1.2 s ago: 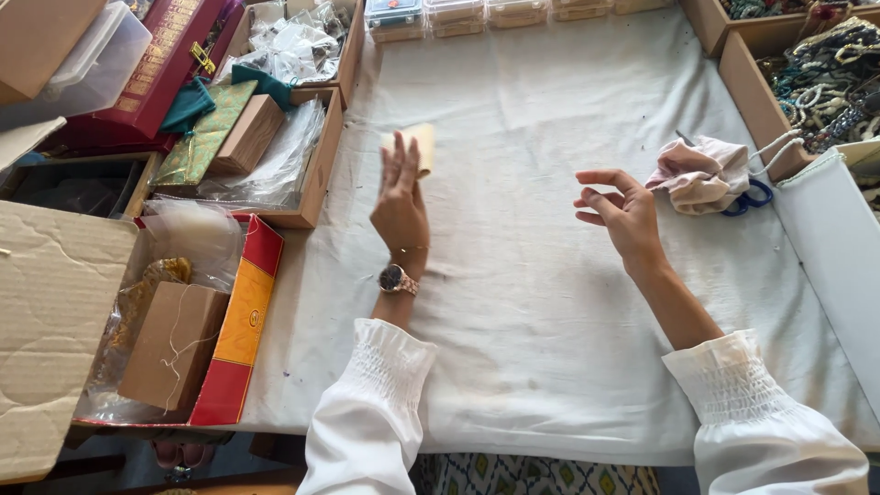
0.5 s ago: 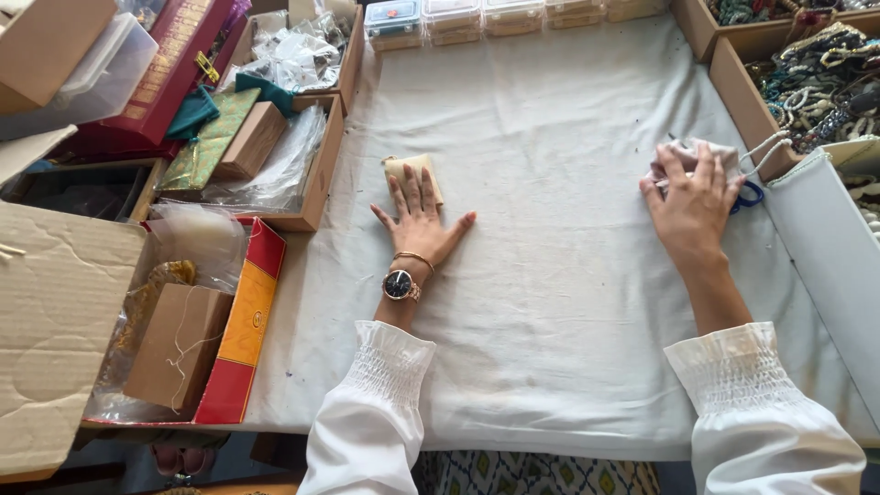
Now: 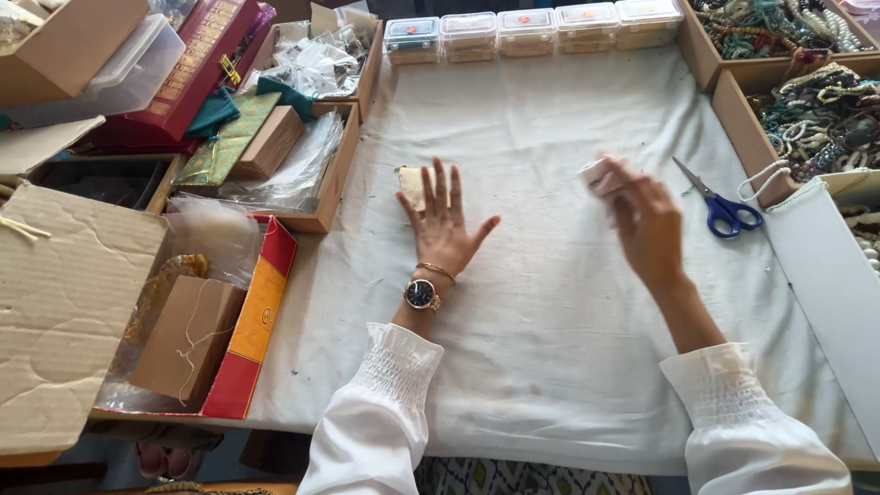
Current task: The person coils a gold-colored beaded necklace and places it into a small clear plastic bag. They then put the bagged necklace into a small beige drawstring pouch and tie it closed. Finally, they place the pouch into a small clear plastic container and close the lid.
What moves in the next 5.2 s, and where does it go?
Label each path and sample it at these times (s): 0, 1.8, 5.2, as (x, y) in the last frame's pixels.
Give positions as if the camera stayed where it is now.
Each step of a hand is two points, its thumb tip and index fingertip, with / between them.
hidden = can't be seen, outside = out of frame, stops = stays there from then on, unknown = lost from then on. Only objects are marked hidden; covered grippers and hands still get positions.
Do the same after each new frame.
pale pink cloth: (602, 179) (581, 211) (586, 207)
right hand: (619, 186)/(612, 167) (562, 236)/(562, 221) (569, 240)/(568, 221)

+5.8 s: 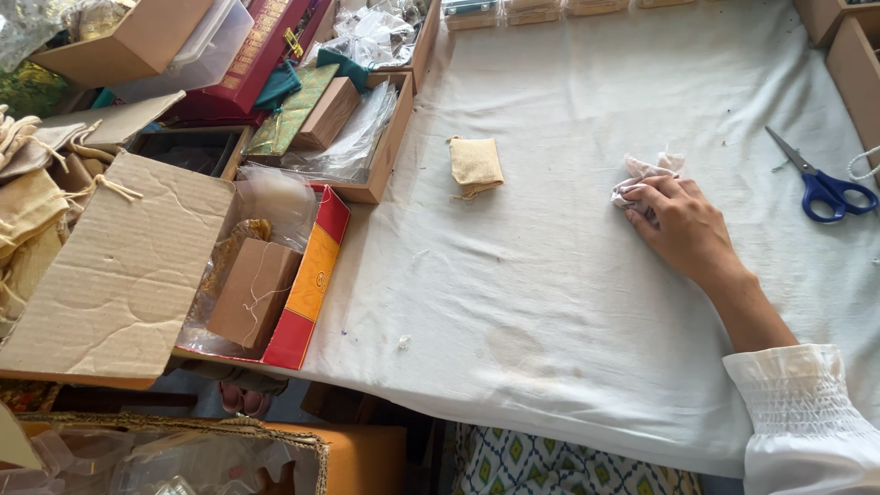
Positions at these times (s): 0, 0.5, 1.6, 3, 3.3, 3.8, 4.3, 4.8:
pale pink cloth: (646, 180) (642, 181) (669, 160) (601, 216) (588, 216) (572, 223) (571, 224) (586, 207)
small clear plastic container with hinged lid: hidden hidden (609, 197) (581, 197) (581, 196) (593, 191) (594, 190) (611, 176)
right hand: (627, 215)/(627, 196) (624, 214)/(624, 196) (670, 175)/(671, 151) (601, 214)/(606, 201) (589, 230)/(587, 229) (560, 254)/(574, 228) (555, 261)/(573, 234) (576, 248)/(585, 200)

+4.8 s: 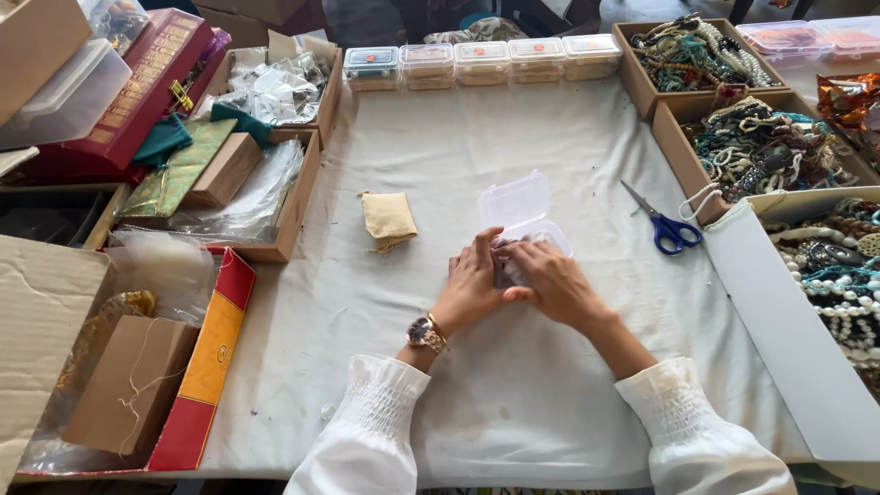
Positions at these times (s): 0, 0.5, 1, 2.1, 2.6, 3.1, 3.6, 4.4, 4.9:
pale pink cloth: (506, 257) (506, 259) (497, 259) (501, 261) (523, 269) (529, 260) (494, 259) (528, 259) (497, 269)
left hand: (520, 292)/(496, 230) (516, 289)/(491, 223) (508, 289)/(489, 224) (508, 288)/(490, 224) (514, 291)/(488, 232) (515, 293)/(484, 228) (513, 291)/(482, 216) stops
right hand: (502, 298)/(503, 250) (503, 299)/(511, 265) (497, 301)/(502, 268) (495, 297)/(499, 260) (499, 289)/(532, 261) (523, 262)/(530, 252) (496, 276)/(500, 274) (505, 289)/(527, 254) (485, 295)/(498, 259)

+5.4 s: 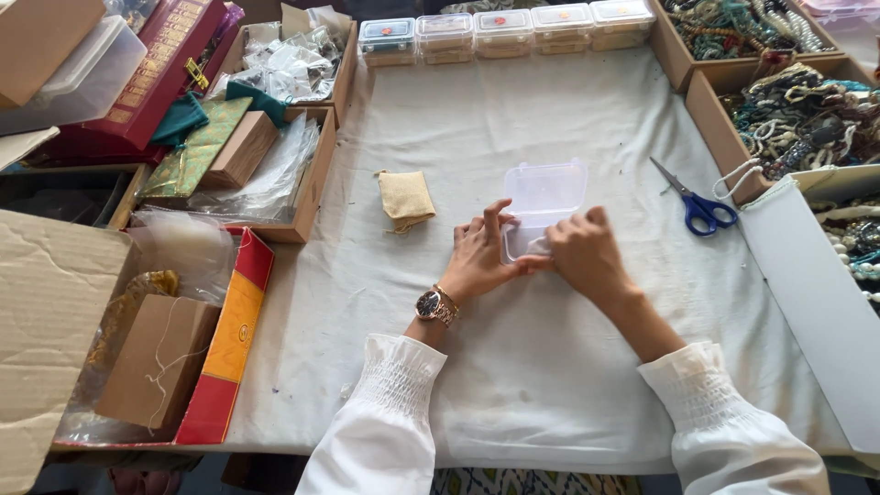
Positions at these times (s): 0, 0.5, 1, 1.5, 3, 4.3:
pale pink cloth: (545, 243) (521, 247) (519, 252) (551, 241) (534, 245) (518, 257)
right hand: (522, 261)/(555, 234) (514, 274)/(522, 239) (511, 278)/(518, 238) (531, 262)/(561, 247) (525, 268)/(539, 239) (507, 290)/(521, 248)

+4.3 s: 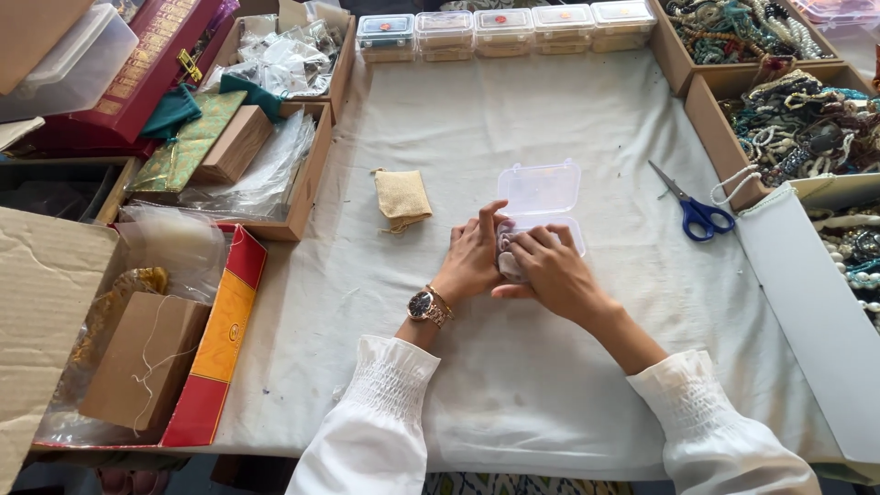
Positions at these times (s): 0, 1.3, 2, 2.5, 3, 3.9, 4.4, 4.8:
pale pink cloth: (510, 257) (504, 247) (511, 254) (544, 239) (521, 247) (540, 248) (536, 246) (512, 250)
left hand: (520, 269)/(501, 199) (521, 271)/(508, 217) (519, 272)/(499, 201) stops
right hand: (499, 290)/(513, 248) (513, 258)/(506, 246) (502, 281)/(519, 252) (523, 261)/(553, 232) (507, 277)/(516, 241) (524, 262)/(547, 253) (523, 262)/(519, 241) (507, 270)/(506, 249)

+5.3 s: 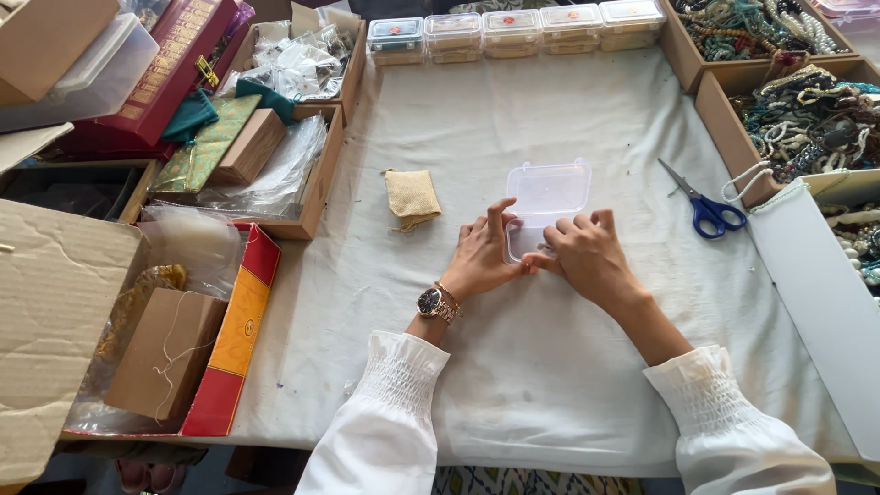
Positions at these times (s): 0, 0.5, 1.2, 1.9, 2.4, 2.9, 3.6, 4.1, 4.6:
beige drawstring pouch: (411, 195) (411, 195) (416, 189) (490, 189) (529, 225) (534, 222) stops
pale pink cloth: (547, 246) (604, 205) (642, 216) stops
left hand: (538, 271)/(510, 198) (535, 267)/(507, 196) (452, 214)/(428, 175) (440, 179)/(462, 179) (495, 200)/(518, 196) (528, 225)/(516, 190) (527, 228)/(506, 196) (525, 227)/(507, 208) (527, 229)/(523, 210)
right hand: (526, 259)/(560, 248) (578, 203)/(590, 191) (530, 258)/(537, 209) (556, 224)/(548, 196) (565, 217)/(555, 194) (569, 215)/(561, 196) (565, 218)/(576, 193) (558, 219)/(569, 198) (556, 219)/(564, 202)

